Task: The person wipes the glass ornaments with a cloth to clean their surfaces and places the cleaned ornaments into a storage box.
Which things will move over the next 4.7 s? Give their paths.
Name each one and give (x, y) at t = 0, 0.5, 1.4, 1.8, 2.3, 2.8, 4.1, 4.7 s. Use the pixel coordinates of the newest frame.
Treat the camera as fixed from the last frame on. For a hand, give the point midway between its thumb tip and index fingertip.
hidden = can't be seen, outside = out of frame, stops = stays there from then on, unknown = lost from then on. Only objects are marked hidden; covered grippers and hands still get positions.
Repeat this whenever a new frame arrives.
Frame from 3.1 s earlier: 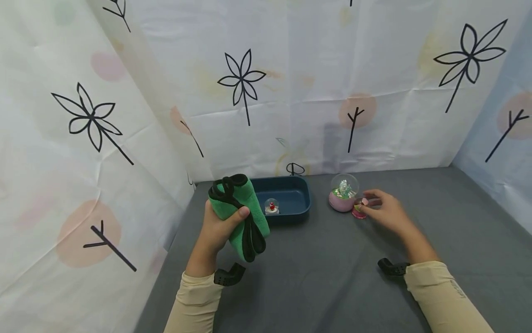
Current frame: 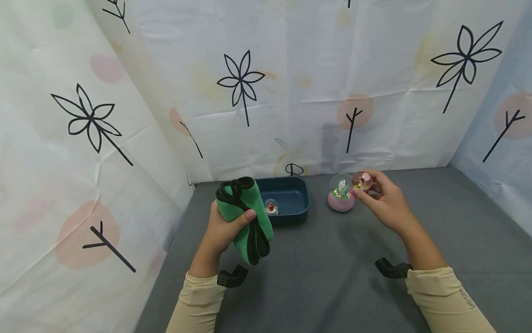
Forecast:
green cloth with black trim: (246, 216) (248, 217) (255, 220) (263, 223) (267, 228) (264, 228) stops
small snow globe with bright pink base: (362, 183) (354, 191) (334, 200) (311, 213) (291, 213) (283, 215) (278, 212) (275, 211)
left hand: (252, 207) (255, 207) (262, 210) (270, 215) (278, 216) (276, 215) (276, 214) (272, 212)
right hand: (356, 183) (348, 189) (335, 204) (313, 216) (291, 217) (287, 219) stops

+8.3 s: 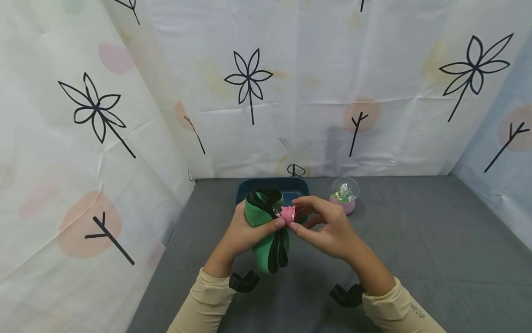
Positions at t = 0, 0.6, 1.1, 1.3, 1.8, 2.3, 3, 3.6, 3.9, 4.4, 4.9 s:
small snow globe with bright pink base: (283, 214) (282, 214) (284, 215) (283, 214) (284, 215) (283, 215) (291, 215) (304, 211) (301, 209) (298, 217) (298, 217)

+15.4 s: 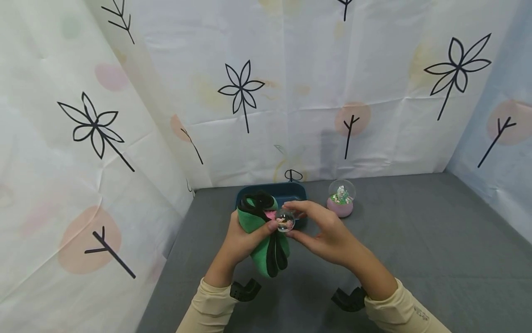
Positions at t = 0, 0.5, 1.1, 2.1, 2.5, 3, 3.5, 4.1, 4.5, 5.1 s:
green cloth with black trim: (263, 231) (264, 232) (264, 231) (265, 233) (258, 227) (252, 223) stops
small snow globe with bright pink base: (281, 220) (282, 220) (281, 220) (283, 218) (298, 202) (296, 203) (289, 207) stops
left hand: (274, 218) (275, 219) (274, 218) (274, 218) (266, 216) (257, 211) (253, 209) (254, 210) stops
right hand: (286, 223) (286, 221) (284, 228) (290, 220) (304, 206) (297, 202) (285, 202) (281, 205) (283, 206) (288, 200)

